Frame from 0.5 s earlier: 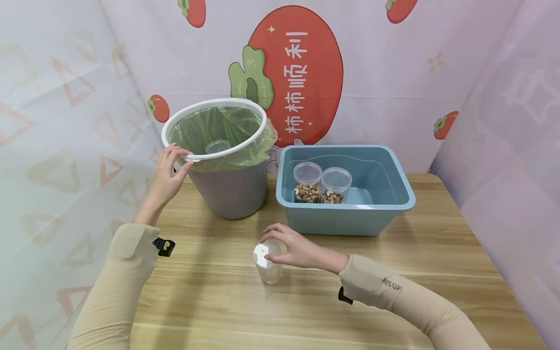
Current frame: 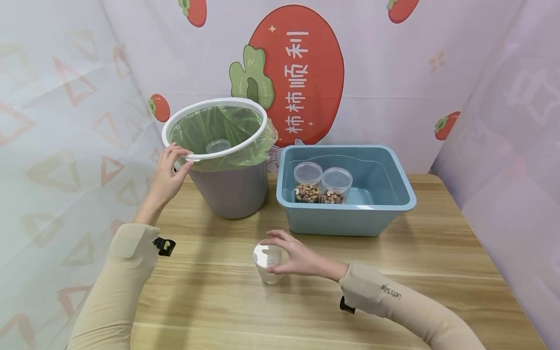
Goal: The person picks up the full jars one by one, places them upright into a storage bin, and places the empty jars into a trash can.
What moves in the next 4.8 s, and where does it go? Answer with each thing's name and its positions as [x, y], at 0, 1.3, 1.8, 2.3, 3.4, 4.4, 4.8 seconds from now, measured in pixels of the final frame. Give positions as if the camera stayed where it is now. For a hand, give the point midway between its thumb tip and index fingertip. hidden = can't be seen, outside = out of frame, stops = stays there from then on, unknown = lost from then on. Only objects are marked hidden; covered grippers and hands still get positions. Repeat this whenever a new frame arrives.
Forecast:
empty clear plastic jar: [269, 262] [270, 260] [271, 249] [273, 230] [264, 173] [255, 119] [246, 110]
right hand: [264, 260] [265, 256] [267, 244] [272, 225] [271, 161] [264, 100] [254, 89]

